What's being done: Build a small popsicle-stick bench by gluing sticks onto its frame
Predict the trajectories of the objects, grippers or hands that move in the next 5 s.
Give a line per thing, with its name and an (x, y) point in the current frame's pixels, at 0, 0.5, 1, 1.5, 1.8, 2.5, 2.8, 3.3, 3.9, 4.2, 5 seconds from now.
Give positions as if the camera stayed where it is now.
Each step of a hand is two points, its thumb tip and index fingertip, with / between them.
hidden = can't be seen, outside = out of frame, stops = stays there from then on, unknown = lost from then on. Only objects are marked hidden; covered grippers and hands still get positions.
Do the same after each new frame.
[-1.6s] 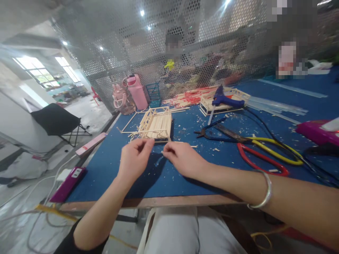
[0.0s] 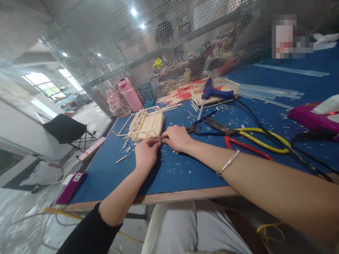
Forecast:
popsicle-stick bench: (147, 125) (147, 125) (147, 125) (147, 124) (146, 125) (146, 124) (147, 125) (150, 125) (161, 125) (169, 114) (166, 116)
short wooden stick: (160, 140) (160, 140) (159, 141) (160, 140) (159, 141) (159, 142) (158, 142) (158, 149) stops
left hand: (160, 142)/(161, 142) (158, 141)/(160, 140) (158, 142)/(160, 141) (160, 142)/(160, 143) (158, 142)/(160, 142) (159, 142)/(159, 141) (157, 144)/(156, 142) (147, 135)/(147, 128) (130, 120)/(139, 119) (128, 126)/(135, 125) (145, 132)/(143, 125)
right hand: (163, 139)/(161, 142) (162, 139)/(160, 142) (162, 139)/(160, 142) (162, 139)/(161, 143) (162, 139)/(162, 143) (167, 139)/(165, 141) (172, 135)/(166, 135) (171, 131)/(168, 129) (168, 115)/(170, 115) (184, 106)/(186, 98) (182, 110)/(185, 101)

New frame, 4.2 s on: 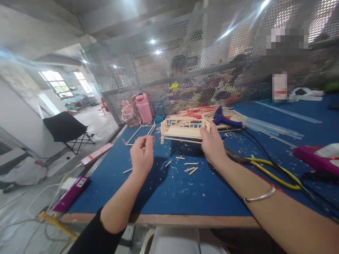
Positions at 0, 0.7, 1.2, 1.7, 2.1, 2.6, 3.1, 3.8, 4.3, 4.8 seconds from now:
popsicle-stick bench: (184, 131) (182, 133) (184, 134) (183, 133) (183, 134) (181, 133) (181, 134) (183, 134) (181, 135) (166, 134)
left hand: (149, 136)/(153, 136) (161, 145)/(159, 137) (160, 144)/(162, 144) (162, 146)/(159, 137) (160, 144)/(159, 141) (161, 145)/(159, 138) (163, 141)/(161, 139) (159, 139)/(162, 141) (158, 137)/(163, 142) (162, 142)/(162, 143)
right hand: (201, 127)/(202, 120) (200, 130)/(202, 122) (199, 131)/(198, 128) (198, 131)/(199, 130) (198, 131)/(198, 129) (199, 130)/(199, 124) (198, 130)/(198, 123) (197, 130)/(195, 126) (195, 131)/(195, 130) (184, 121)/(185, 128)

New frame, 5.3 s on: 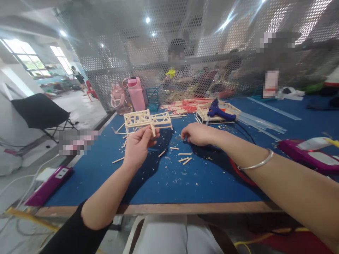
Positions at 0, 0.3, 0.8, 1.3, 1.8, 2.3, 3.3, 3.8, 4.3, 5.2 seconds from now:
popsicle-stick bench: (148, 123) (150, 118) (148, 121) (149, 122) (150, 123) (152, 124) (157, 132) (157, 133) (166, 135) (172, 137)
short wooden stick: (174, 148) (174, 148) (175, 148) (172, 127) (168, 128) (169, 131) (169, 148) (167, 149) (166, 150) (173, 161)
left hand: (154, 128)/(155, 126) (164, 121)/(164, 121) (163, 127)/(161, 125) (169, 127)/(167, 124) (173, 128)/(174, 130) (171, 131)/(172, 136) (171, 153)/(167, 145) (165, 154)/(165, 150) (158, 155)/(158, 153) (171, 165)/(167, 160)
right hand: (190, 141)/(183, 143) (181, 138)/(178, 142) (177, 147)/(178, 151) (176, 132)/(177, 137) (170, 135)/(172, 141) (170, 139)/(170, 141) (165, 149)/(165, 154) (164, 152)/(164, 156) (169, 160)/(163, 155) (171, 165)/(171, 166)

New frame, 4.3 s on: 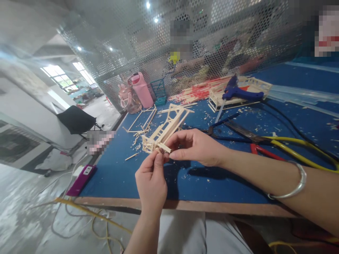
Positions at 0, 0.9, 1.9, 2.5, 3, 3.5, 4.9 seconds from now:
popsicle-stick bench: (167, 130) (172, 132) (183, 128) (182, 126) (182, 126) (183, 124) (169, 116)
short wooden stick: (164, 148) (172, 157) (169, 150) (169, 149) (170, 148) (173, 148) (165, 135)
left hand: (161, 152)/(163, 149) (173, 162)/(170, 156) (172, 153)/(173, 143) (168, 153)/(170, 148) (168, 148)/(172, 149) (172, 148)/(174, 146) (163, 138)/(163, 139)
right hand: (170, 157)/(164, 152) (173, 162)/(173, 163) (171, 152)/(168, 156) (171, 150)/(167, 154) (171, 148)/(170, 152) (174, 149)/(170, 152) (176, 124)/(163, 119)

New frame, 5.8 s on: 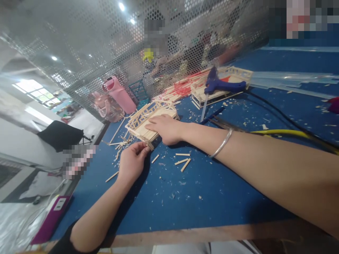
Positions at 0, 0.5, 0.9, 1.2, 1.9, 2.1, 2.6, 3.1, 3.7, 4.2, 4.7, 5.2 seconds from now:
popsicle-stick bench: (151, 122) (151, 123) (151, 122) (152, 122) (153, 123) (152, 122) (154, 124) (153, 124) (153, 123) (152, 125) (149, 125) (139, 129)
blue hot glue gun: (220, 85) (220, 85) (220, 85) (220, 85) (220, 85) (220, 85) (220, 85) (220, 85) (220, 85) (220, 85) (216, 85) (217, 77)
left hand: (151, 147)/(151, 148) (148, 147)/(151, 147) (150, 148)/(151, 146) (150, 148)/(151, 148) (152, 149)/(156, 148) (152, 148)/(156, 150) (153, 148)/(156, 151) (153, 148)/(156, 149) (154, 149)/(159, 146) (136, 138)/(138, 132) (143, 132)/(142, 132) (142, 142)/(141, 137)
right hand: (162, 138)/(145, 128) (161, 139)/(145, 128) (162, 139)/(145, 129) (162, 137)/(145, 127) (156, 146)/(156, 149) (156, 146)/(156, 149) (156, 146)/(157, 150) (156, 146)/(157, 150) (159, 144)/(161, 150) (188, 82)/(187, 86) (221, 94)/(221, 77) (217, 88)/(220, 79)

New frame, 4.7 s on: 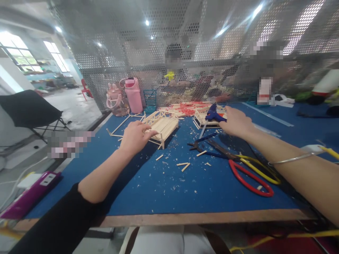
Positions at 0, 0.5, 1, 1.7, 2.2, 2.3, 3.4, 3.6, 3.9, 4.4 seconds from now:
blue hot glue gun: (216, 116) (217, 110) (207, 136) (200, 143) (197, 140) (197, 140) (194, 143) (194, 143) (196, 145) (221, 105)
left hand: (156, 131)/(152, 131) (157, 138)/(154, 135) (158, 138)/(148, 116) (156, 133)/(147, 121) (156, 134)/(147, 121) (156, 134)/(147, 121) (157, 134)/(148, 121) (156, 134)/(148, 121) (156, 134)/(148, 121) (154, 138)/(153, 124)
right hand: (219, 122)/(221, 112) (216, 118)/(219, 113) (205, 143)/(204, 141) (203, 148)/(197, 140) (200, 146)/(195, 138) (200, 146)/(195, 138) (200, 147)/(192, 139) (200, 149)/(193, 141) (203, 151)/(194, 142) (222, 114)/(221, 105)

